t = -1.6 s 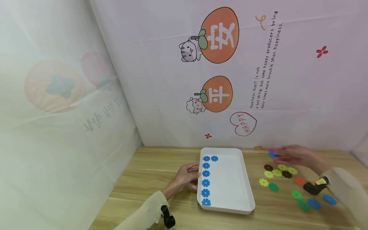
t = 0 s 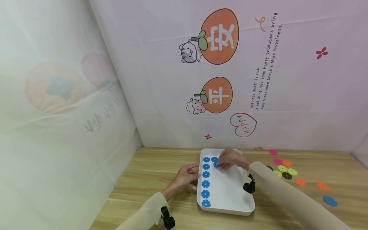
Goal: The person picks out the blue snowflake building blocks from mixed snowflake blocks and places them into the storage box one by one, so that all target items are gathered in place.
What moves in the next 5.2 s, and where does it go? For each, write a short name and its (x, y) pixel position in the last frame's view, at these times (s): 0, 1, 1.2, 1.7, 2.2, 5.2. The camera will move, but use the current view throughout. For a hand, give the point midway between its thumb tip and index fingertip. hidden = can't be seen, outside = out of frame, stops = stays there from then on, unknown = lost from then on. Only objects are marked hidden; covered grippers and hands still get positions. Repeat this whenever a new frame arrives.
right hand: (222, 162) (220, 164) (220, 163) (223, 162) (238, 161) unknown

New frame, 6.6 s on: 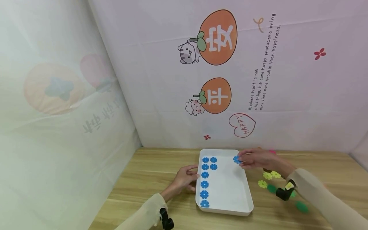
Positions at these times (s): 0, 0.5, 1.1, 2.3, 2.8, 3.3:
blue snowflake block: (237, 160) (224, 166) (218, 175) (214, 175) stops
right hand: (242, 159) (230, 164) (223, 173) (220, 172) (224, 169) (238, 161)

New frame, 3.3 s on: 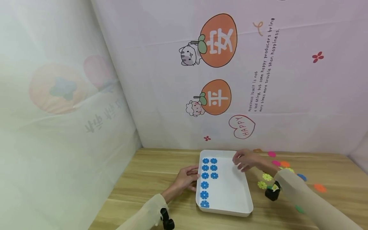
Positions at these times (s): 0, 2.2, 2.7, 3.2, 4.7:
blue snowflake block: (301, 178) hidden hidden (273, 163) hidden

